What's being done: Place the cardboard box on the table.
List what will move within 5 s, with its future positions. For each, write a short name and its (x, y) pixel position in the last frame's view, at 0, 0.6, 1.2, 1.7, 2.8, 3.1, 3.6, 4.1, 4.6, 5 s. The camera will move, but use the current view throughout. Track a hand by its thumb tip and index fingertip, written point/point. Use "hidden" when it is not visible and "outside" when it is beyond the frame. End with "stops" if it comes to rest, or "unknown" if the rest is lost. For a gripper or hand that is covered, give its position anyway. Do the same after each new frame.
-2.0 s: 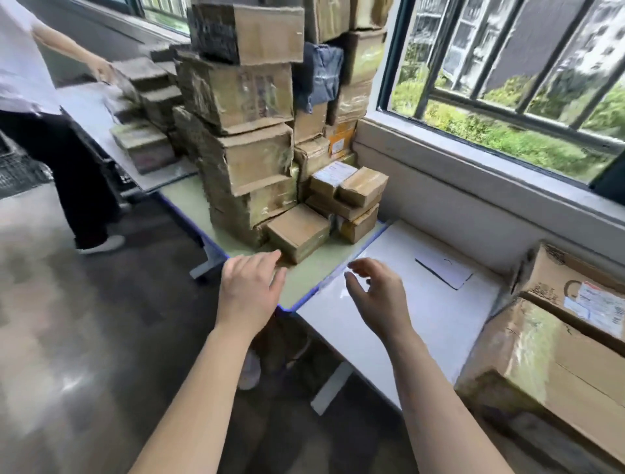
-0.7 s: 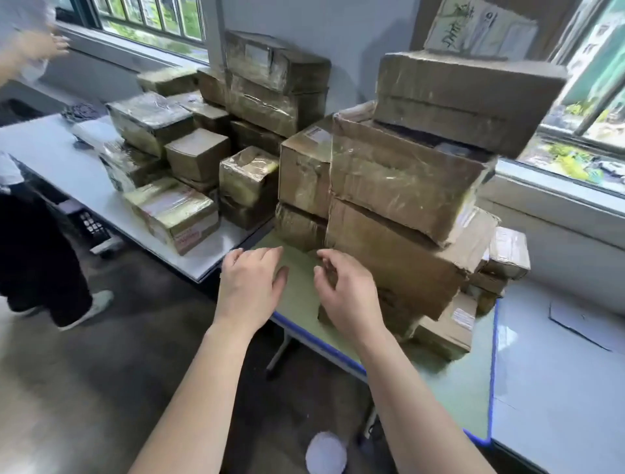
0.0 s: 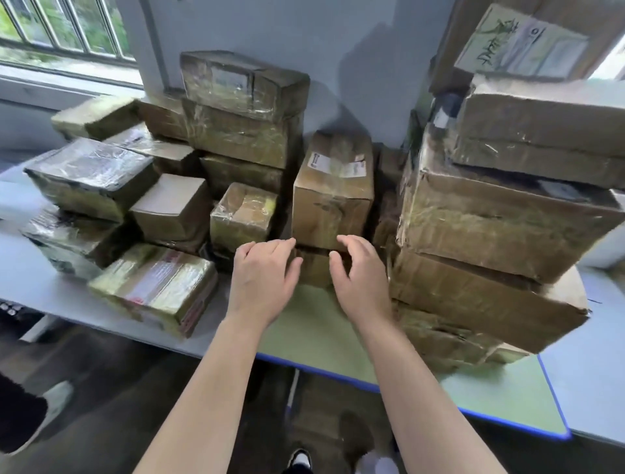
brown cardboard box with white shipping label: (333, 191) (333, 191) (331, 183) (317, 164) (315, 255) (312, 265) (290, 299) (280, 342) (322, 455) outside
left hand: (295, 260)/(290, 244) (287, 199)/(282, 192) (290, 196)/(287, 190) (285, 192)/(279, 173) (235, 328)/(262, 292) (214, 314)/(238, 290) (203, 302)/(229, 305) (234, 341)/(211, 356) (272, 408)/(237, 425) (387, 464)/(384, 431)
right hand: (334, 252)/(339, 237) (348, 198)/(369, 187) (340, 186)/(362, 183) (325, 180)/(349, 174) (357, 280)/(350, 272) (353, 299)/(352, 285) (343, 338)/(328, 326) (359, 358)/(368, 328) (395, 437)/(373, 416) outside

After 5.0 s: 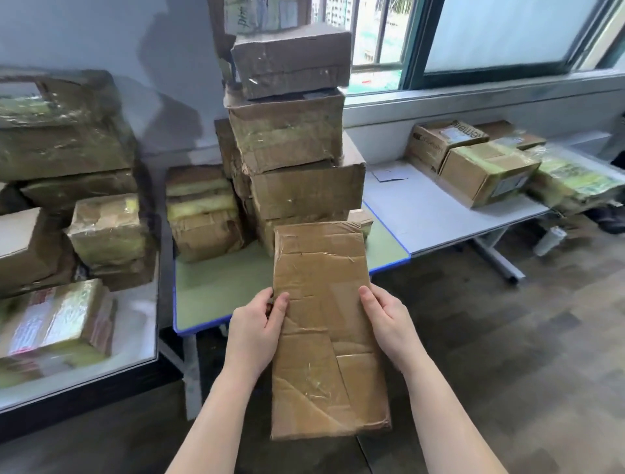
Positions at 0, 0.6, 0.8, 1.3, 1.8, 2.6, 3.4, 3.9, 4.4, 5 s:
brown cardboard box with white shipping label: (326, 327) (481, 293) (499, 268) (560, 226) outside outside outside outside (608, 106) outside
left hand: (286, 293)/(285, 288) (452, 257)/(443, 266) (472, 234)/(460, 239) (530, 186)/(517, 199) (622, 179)/(602, 196) outside outside outside (599, 94)/(574, 95) (602, 93)/(602, 110)
right hand: (362, 287)/(347, 282) (519, 256)/(499, 279) (535, 237)/(529, 260) (599, 199)/(596, 227) outside outside outside outside outside outside

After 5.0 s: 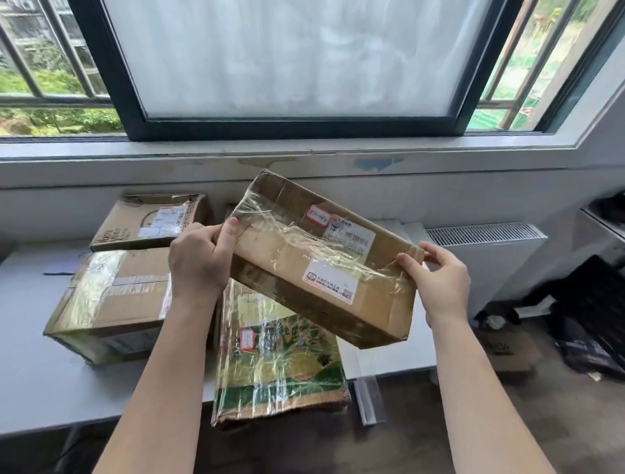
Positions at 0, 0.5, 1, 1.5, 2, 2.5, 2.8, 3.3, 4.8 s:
brown cardboard box with white shipping label: (322, 259) (321, 251) (274, 211) (257, 189) (264, 184) (265, 186) (266, 191) (264, 181) (257, 208)
left hand: (227, 217)/(228, 254) (211, 242)/(219, 279) (182, 218)/(191, 239) (185, 200)/(190, 217) (192, 199)/(202, 233) (202, 204)/(206, 235) (207, 206)/(209, 227) (208, 191)/(212, 210) (105, 402)/(106, 402)
right hand: (401, 254)/(421, 241) (392, 240)/(387, 252) (362, 203)/(359, 211) (346, 198)/(340, 200) (349, 199)/(343, 197) (340, 197)/(337, 195) (341, 198)/(338, 198) (333, 181)/(331, 187) (221, 324)/(219, 325)

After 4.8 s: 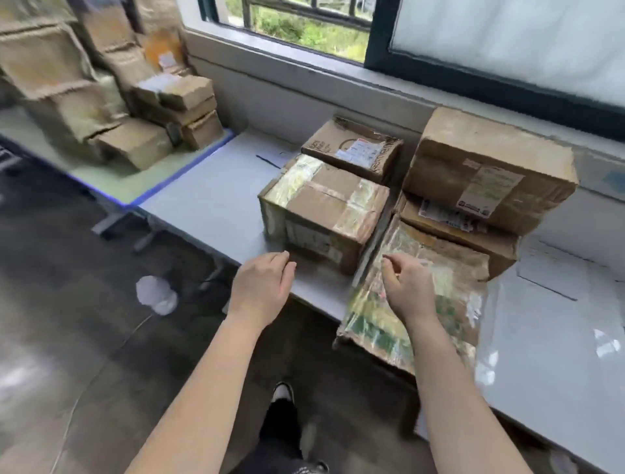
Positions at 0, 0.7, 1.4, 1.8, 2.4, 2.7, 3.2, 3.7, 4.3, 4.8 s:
cardboard box with orange and yellow tape bands: hidden hidden (44, 71) (44, 71) (44, 71) (44, 71) (44, 71) (64, 56) (37, 63) (27, 68)
left hand: (291, 266)/(284, 266) outside outside outside outside outside (12, 71)/(20, 66) (12, 67)/(26, 71) outside/(15, 74) outside
right hand: (386, 262)/(381, 263) (46, 245)/(55, 235) outside outside outside (6, 72)/(27, 75) (62, 75)/(85, 87) (78, 80)/(96, 94) (51, 91)/(61, 105) (41, 89)/(66, 105)

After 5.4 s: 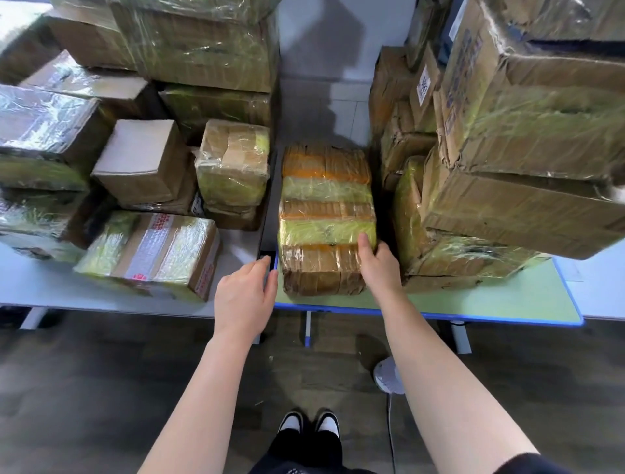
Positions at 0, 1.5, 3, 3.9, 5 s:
cardboard box with orange and yellow tape bands: (326, 221) (335, 327) outside outside outside
left hand: (272, 273)/(265, 261) (280, 322)/(281, 344) (594, 472)/outside outside outside
right hand: (364, 232)/(378, 240) (388, 365)/(387, 360) outside outside outside

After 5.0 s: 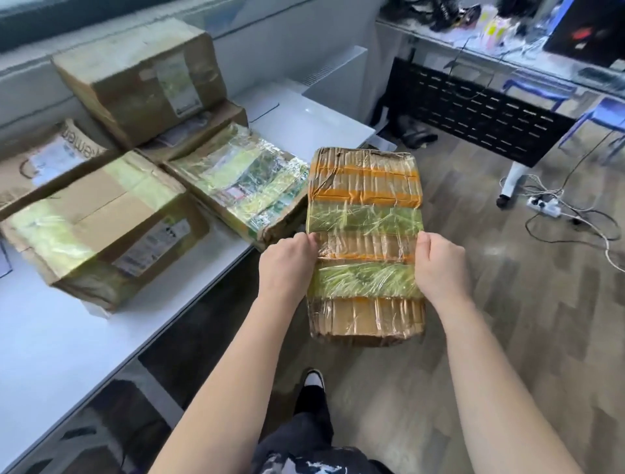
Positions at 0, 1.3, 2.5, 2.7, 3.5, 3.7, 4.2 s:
cardboard box with orange and yellow tape bands: (365, 245) (378, 91) (277, 88) (276, 92) (266, 90) (264, 92) (265, 86)
left hand: (313, 231)/(303, 251) (342, 101)/(348, 112) (269, 140)/(258, 133) (269, 140)/(259, 134) (271, 128)/(259, 134) stops
right hand: (428, 231)/(421, 255) (404, 67)/(410, 88) (293, 67)/(305, 75) (293, 72)/(302, 82) (284, 69)/(295, 82) (282, 69)/(292, 85) (289, 71)/(298, 83)

